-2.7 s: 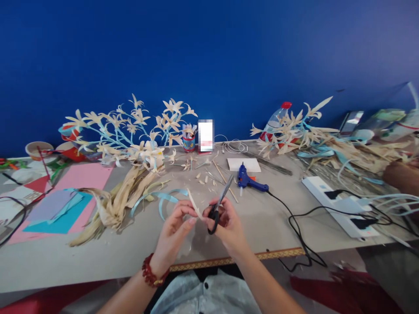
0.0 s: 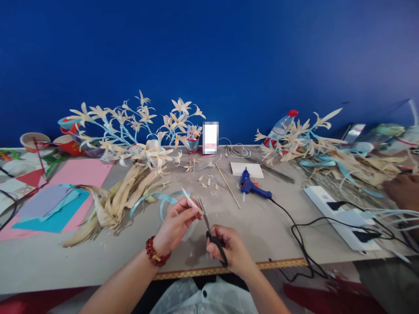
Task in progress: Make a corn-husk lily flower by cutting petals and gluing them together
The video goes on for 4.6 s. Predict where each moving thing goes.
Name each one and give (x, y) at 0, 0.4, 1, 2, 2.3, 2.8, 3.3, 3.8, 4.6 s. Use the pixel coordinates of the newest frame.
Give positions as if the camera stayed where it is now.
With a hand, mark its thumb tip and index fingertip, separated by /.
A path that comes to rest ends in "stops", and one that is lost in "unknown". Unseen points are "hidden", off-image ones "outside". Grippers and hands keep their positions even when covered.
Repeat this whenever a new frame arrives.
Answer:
black-handled scissors: (210, 234) (213, 235) (215, 237) (214, 236) (215, 235) (220, 209) (223, 209) (211, 230) (208, 232)
small corn-husk petal: (191, 201) (191, 200) (195, 203) (199, 219) (199, 218) (205, 222) (202, 213) (194, 205) (193, 205)
left hand: (199, 209)/(198, 210) (198, 209)/(197, 210) (202, 214)/(199, 218) (202, 220)/(198, 223) (203, 219)/(198, 223) (206, 225)/(203, 225) (204, 215)/(202, 217) (197, 208)/(195, 211) (196, 207)/(194, 210)
right hand: (205, 246)/(215, 246) (204, 246)/(221, 246) (212, 251)/(221, 250) (210, 246)/(222, 249) (212, 245)/(223, 249) (207, 220)/(211, 213) (206, 218)/(210, 213) (208, 241)/(211, 240) (203, 240)/(212, 243)

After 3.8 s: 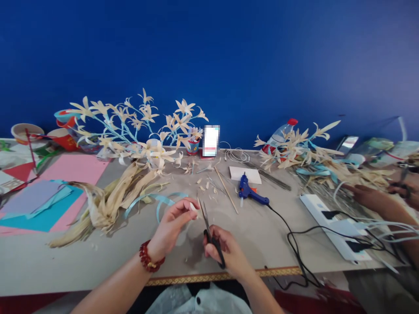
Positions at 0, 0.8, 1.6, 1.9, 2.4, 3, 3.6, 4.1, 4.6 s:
black-handled scissors: (209, 235) (205, 236) (208, 237) (207, 236) (206, 237) (214, 227) (218, 213) (222, 215) (223, 215)
small corn-husk petal: (193, 208) (193, 209) (196, 213) (196, 215) (196, 216) (199, 220) (204, 231) (205, 226) (203, 223)
left hand: (196, 212)/(194, 215) (195, 211)/(193, 214) (197, 215)/(194, 224) (198, 217)/(195, 225) (199, 216)/(194, 225) (201, 219)/(197, 227) (204, 233)/(203, 237) (204, 222)/(201, 225) (196, 212)/(201, 209)
right hand: (206, 247)/(208, 246) (201, 246)/(210, 249) (206, 253)/(214, 252) (203, 249)/(213, 249) (202, 249)/(213, 250) (206, 239)/(217, 241) (204, 226)/(209, 218) (207, 224)/(211, 218) (208, 224)/(212, 219)

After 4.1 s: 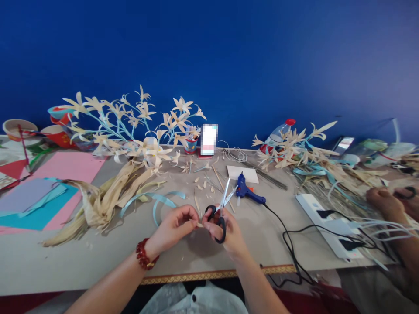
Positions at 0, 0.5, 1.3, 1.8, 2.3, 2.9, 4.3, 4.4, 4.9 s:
black-handled scissors: (218, 214) (220, 214) (219, 220) (224, 220) stops
small corn-husk petal: (201, 225) (199, 222) (193, 209) (196, 207) (196, 206) (193, 208) (194, 210) (194, 208) (194, 207)
left hand: (200, 221)/(197, 224) (193, 210)/(198, 208) (187, 205)/(190, 205) (192, 206)/(194, 205) (193, 205)/(192, 206) (191, 210)/(193, 211) (189, 207)/(191, 211) (185, 205)/(188, 207) (185, 205)/(187, 210)
right hand: (203, 223)/(207, 217) (204, 223)/(209, 218) (222, 228)/(228, 223) (228, 228)/(232, 222) (205, 210)/(206, 208) (197, 208)/(197, 212) (199, 208)/(200, 213) (201, 207)/(201, 212) (202, 205)/(202, 210)

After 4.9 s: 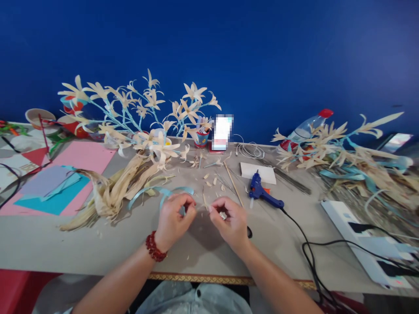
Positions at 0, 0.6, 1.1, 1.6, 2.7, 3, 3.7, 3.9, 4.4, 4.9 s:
left hand: (193, 205)/(195, 210) (192, 205)/(195, 210) (199, 211)/(202, 215) (197, 209)/(200, 214) stops
right hand: (211, 207)/(211, 212) (210, 207)/(210, 212) (204, 210)/(203, 212) (209, 207)/(206, 206) (214, 203)/(211, 204) (210, 205)/(209, 209) (213, 204)/(211, 206) (204, 208)/(204, 209) stops

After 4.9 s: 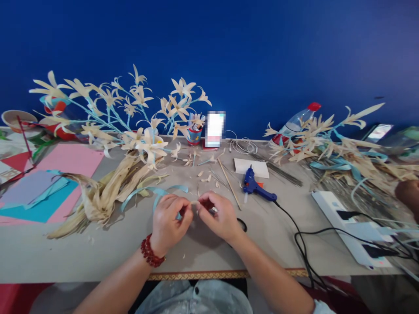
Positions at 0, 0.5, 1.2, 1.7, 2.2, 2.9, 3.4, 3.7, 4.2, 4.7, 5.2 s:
small corn-husk petal: (194, 203) (195, 206) (197, 205) (198, 206) (198, 209) (213, 199) (201, 210) (199, 208) (198, 221) (200, 220) (198, 215)
left hand: (189, 207)/(190, 210) (193, 208)/(195, 212) (194, 208)/(196, 211) (188, 204)/(193, 208) (194, 211)/(193, 213) (190, 212)/(192, 214) (195, 211)/(194, 216) (191, 208)/(195, 204) (199, 218)/(197, 223) (194, 218)/(193, 221) (193, 214)/(191, 218)
right hand: (200, 206)/(199, 206) (198, 208)/(198, 211) (199, 207)/(200, 212) (206, 204)/(204, 208) (205, 209)/(199, 204) (215, 198)/(219, 200) (205, 204)/(210, 207) (205, 202)/(210, 207) (201, 221)/(203, 222) (209, 214)/(208, 217) (212, 203)/(212, 206)

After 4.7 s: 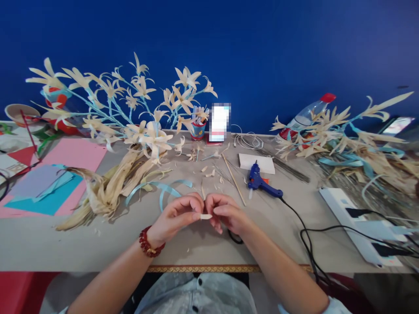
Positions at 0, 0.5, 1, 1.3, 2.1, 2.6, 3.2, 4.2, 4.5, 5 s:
small corn-husk petal: (206, 216) (203, 211) (214, 176) (214, 172) hidden hidden hidden hidden hidden hidden
wide dried corn husk: hidden hidden hidden hidden hidden hidden (130, 162) (203, 226) (197, 226) (185, 267)
left hand: (199, 214)/(199, 217) (198, 209)/(196, 214) (198, 202)/(199, 202) (198, 206)/(197, 211) (189, 211)/(195, 213) (123, 169)/(129, 169) (142, 171)/(149, 170) (205, 225)/(203, 222) (201, 225)/(203, 227) (177, 272)/(180, 276)
right hand: (214, 210)/(213, 213) (218, 199)/(217, 202) (218, 178)/(216, 178) (224, 172)/(222, 164) (210, 198)/(205, 198) (224, 189)/(219, 189) (222, 186)/(216, 187) (207, 228)/(211, 229) (206, 226)/(210, 233) (242, 199)/(241, 204)

